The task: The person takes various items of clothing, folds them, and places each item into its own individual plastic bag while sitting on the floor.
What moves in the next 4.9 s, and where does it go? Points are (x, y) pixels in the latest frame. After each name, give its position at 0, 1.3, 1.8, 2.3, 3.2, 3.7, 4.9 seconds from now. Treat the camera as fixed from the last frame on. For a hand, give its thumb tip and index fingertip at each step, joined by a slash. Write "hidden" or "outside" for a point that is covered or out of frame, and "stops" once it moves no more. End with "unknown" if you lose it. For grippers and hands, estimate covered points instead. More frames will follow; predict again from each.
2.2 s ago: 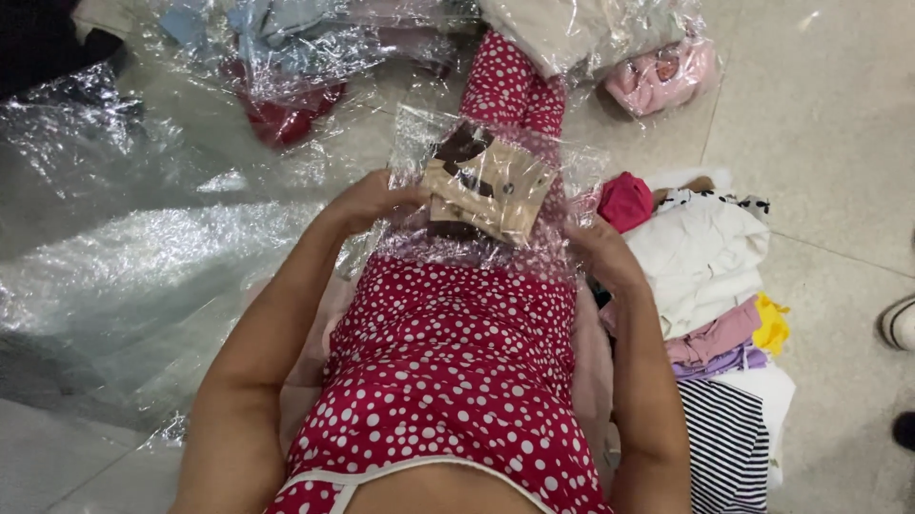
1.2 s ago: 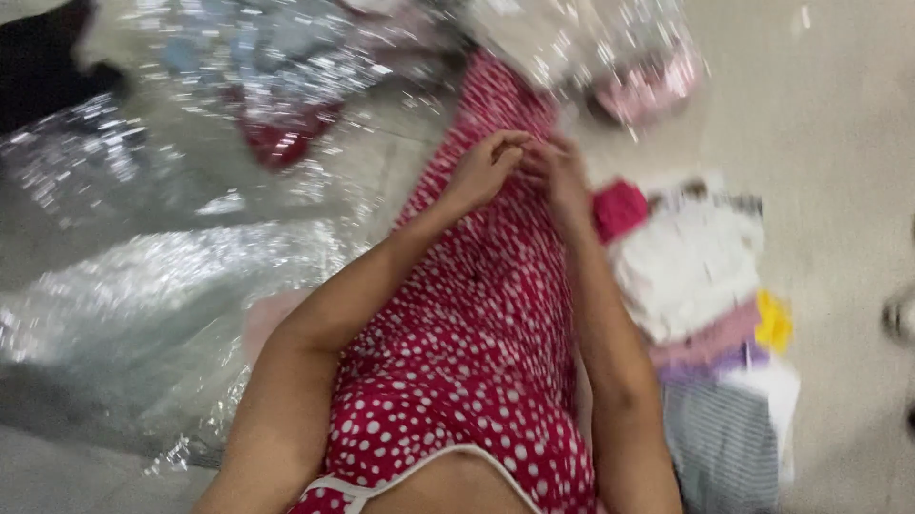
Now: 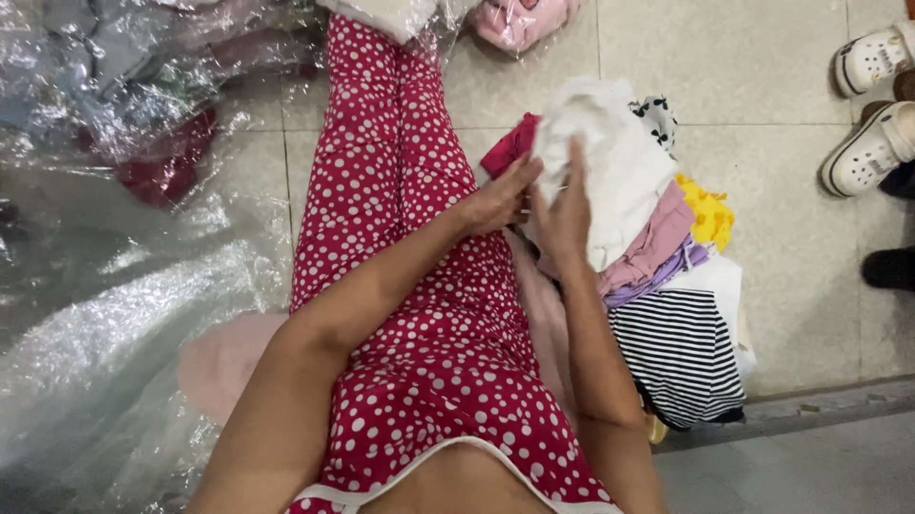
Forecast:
white garment: (603, 164) (350, 201) (370, 198) (336, 212) (392, 145) (376, 139) (355, 159)
left hand: (540, 159)/(527, 151) (242, 176)/(199, 147) (247, 221)/(248, 194) (244, 220)/(229, 202) (299, 138)/(292, 89) (326, 153)/(299, 109) (99, 260)/(117, 272)
right hand: (525, 186)/(575, 132) (375, 195)/(387, 151) (452, 171)/(454, 166) (400, 270)/(384, 204) (385, 133)/(349, 79) (333, 140)/(324, 109) (331, 177)/(330, 144)

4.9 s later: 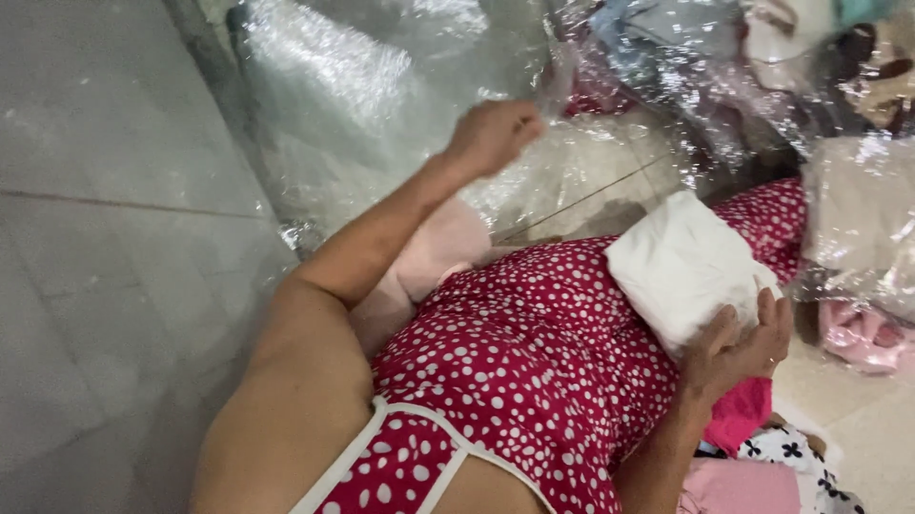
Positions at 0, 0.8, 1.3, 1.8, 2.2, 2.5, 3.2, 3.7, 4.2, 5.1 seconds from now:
white garment: (689, 271) (706, 276) (706, 276) (706, 276) (706, 276) (706, 276) (685, 314) (700, 447) (693, 476) (746, 324)
clear plastic bag: (522, 164) (683, 314) (713, 295) (736, 296) (752, 300) (756, 301) (792, 269) (747, 295) (772, 322) (811, 310)
left hand: (540, 126)/(531, 142) (676, 375)/(675, 345) (700, 163)/(689, 159) (685, 160)/(680, 149) (779, 365)/(824, 292) (773, 296)/(778, 287) (857, 217)/(898, 205) (804, 361)/(846, 361) (848, 391)/(794, 389) (779, 418)/(813, 419)
right hand: (734, 307)/(766, 294) (792, 345)/(793, 328) (836, 376)/(847, 359) (819, 371)/(825, 350) (831, 376)/(813, 349) (845, 382)/(813, 352) (770, 312)/(793, 283) (734, 467)/(733, 455) outside/(783, 489) (782, 389)/(763, 380)

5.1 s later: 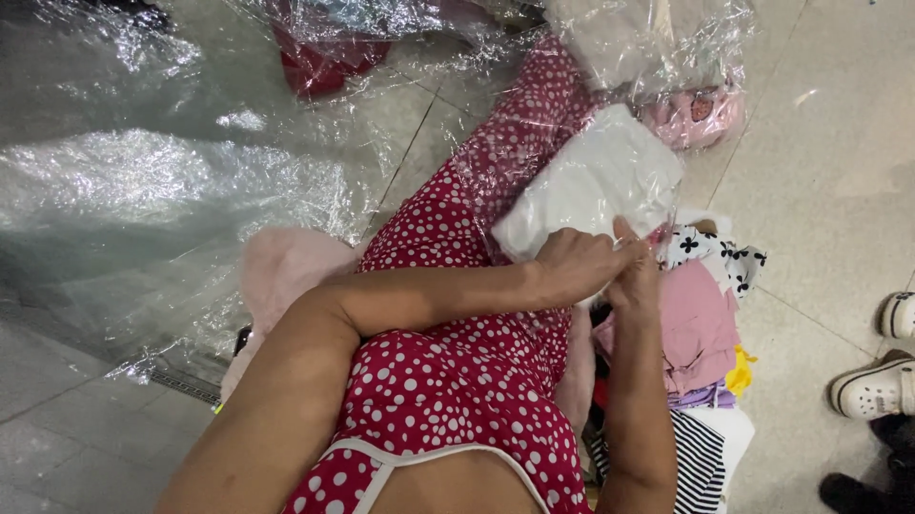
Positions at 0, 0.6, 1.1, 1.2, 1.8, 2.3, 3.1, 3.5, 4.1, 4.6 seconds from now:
white garment: (593, 186) (567, 78) (566, 83) (569, 81) (562, 71) (568, 122) (574, 171) (569, 165) (567, 169) (630, 159)
clear plastic bag: (579, 164) (572, 137) (572, 153) (576, 150) (559, 146) (542, 192) (589, 175) (586, 164) (575, 173) (642, 160)
left hand: (610, 266)/(632, 248) (615, 293)/(621, 290) (508, 143)/(474, 100) (493, 142)/(458, 112) (489, 127)/(475, 139) (426, 141)/(443, 99) (492, 144)/(476, 181) (481, 148)/(461, 146) (538, 115)/(518, 71) (547, 98)/(544, 92)
right hand: (625, 229)/(610, 230) (607, 102)/(580, 95) (622, 207)/(627, 188) (633, 229)/(637, 211) (638, 185)/(655, 167) (612, 285)/(634, 252) (653, 225)/(667, 230) (611, 178)/(609, 149) (635, 167)/(658, 163) (702, 172)/(720, 155)

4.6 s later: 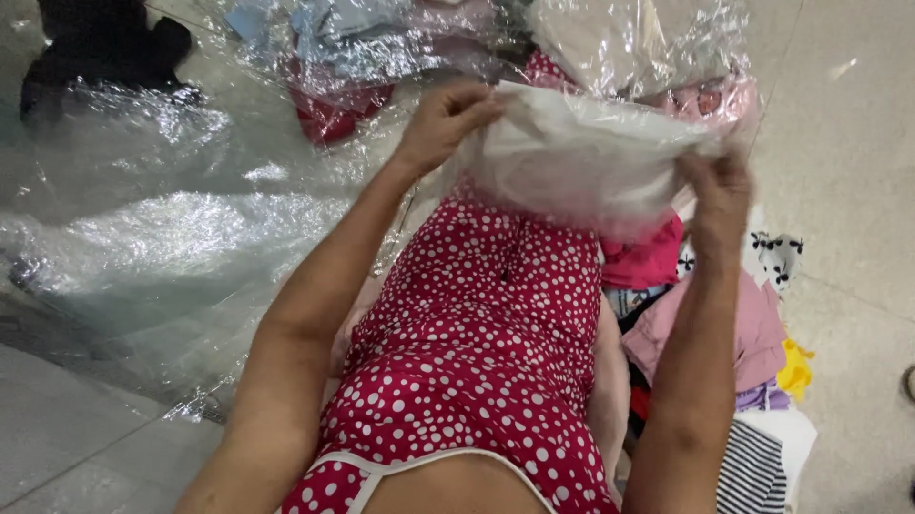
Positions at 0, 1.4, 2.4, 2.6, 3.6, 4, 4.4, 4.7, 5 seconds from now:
white garment: (586, 160) (708, 165) (635, 119) stops
clear plastic bag: (586, 160) (708, 165) (635, 119) stops
hot pink printed shirt: (640, 254) (640, 254) (654, 203) (652, 196) (541, 152) (557, 132) (569, 143) (563, 134) (523, 161)
left hand: (505, 115)/(504, 109) (640, 255)/(608, 250) (621, 193)/(607, 199) (615, 141)/(633, 166) (591, 187)/(575, 133) (559, 145)/(584, 147) (538, 118)/(573, 142) (459, 109)/(496, 95) (423, 177)/(434, 175)
right hand: (676, 163)/(692, 145) (841, 174)/(880, 158) (652, 217)/(658, 206) (686, 216)/(686, 194) (575, 180)/(566, 158) (552, 180)/(595, 138) (605, 148)/(591, 123) (645, 186)/(646, 170) (624, 244)/(625, 234)

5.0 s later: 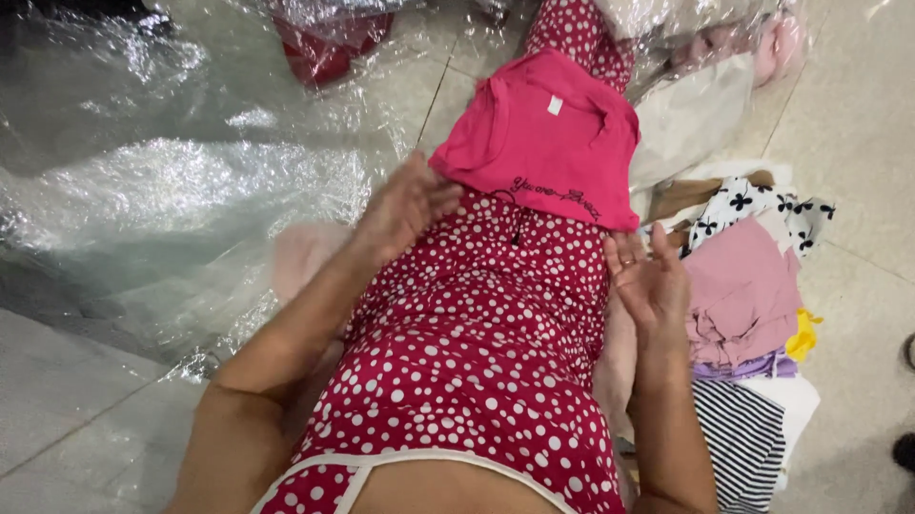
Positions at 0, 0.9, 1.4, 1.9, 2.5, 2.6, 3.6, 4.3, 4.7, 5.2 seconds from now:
hot pink printed shirt: (543, 143) (564, 131) (601, 160) (590, 199) (589, 177) (588, 177) (574, 175) (592, 190) (556, 184) (559, 186)
left hand: (425, 161)/(438, 155) (536, 61)/(530, 34) (591, 169)/(569, 112) (573, 177)/(572, 173) (562, 152)/(569, 149) (566, 149)/(571, 147) (542, 144)/(543, 130) (508, 157)/(507, 140) (268, 177)/(229, 159) (248, 173)/(242, 165)
right hand: (651, 238)/(652, 226) (641, 166)/(642, 155) (630, 176)/(634, 161) (597, 252)/(568, 243) (635, 211)/(652, 210) (621, 217)/(634, 218) (605, 168)/(610, 168) (547, 190)/(554, 157) (489, 188)/(496, 164) (490, 199)/(498, 175)

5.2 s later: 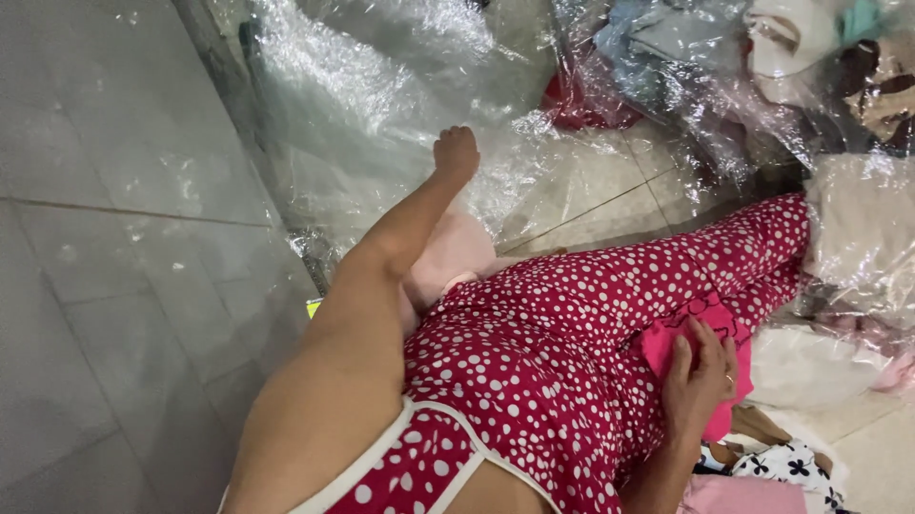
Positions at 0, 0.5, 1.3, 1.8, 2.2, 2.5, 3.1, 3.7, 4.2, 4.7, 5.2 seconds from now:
hot pink printed shirt: (698, 357) (709, 403) (709, 403) (709, 403) (709, 403) (709, 403) (711, 389) outside (730, 400) (785, 271) (788, 268)
clear plastic bag: (450, 121) (637, 250) (810, 357) (806, 357) (831, 349) (821, 341) (802, 361) (775, 346) (779, 352) (775, 375) (751, 357)
left hand: (465, 152)/(464, 142) (668, 218)/(669, 207) (698, 234)/(683, 234) (740, 322)/(744, 308) (696, 310)/(698, 300) (712, 395)/(783, 391) (794, 303)/(845, 290) (802, 355)/(851, 334) (815, 460)/(866, 447) outside/(800, 486) (713, 299)/(693, 241)
right hand: (682, 338)/(694, 322) (700, 377)/(785, 330) outside (722, 351)/(799, 339) (781, 374)/(795, 352) (721, 379)/(715, 367) (686, 416)/(766, 388) outside (816, 444)/(816, 426) (833, 344)/(810, 326) outside

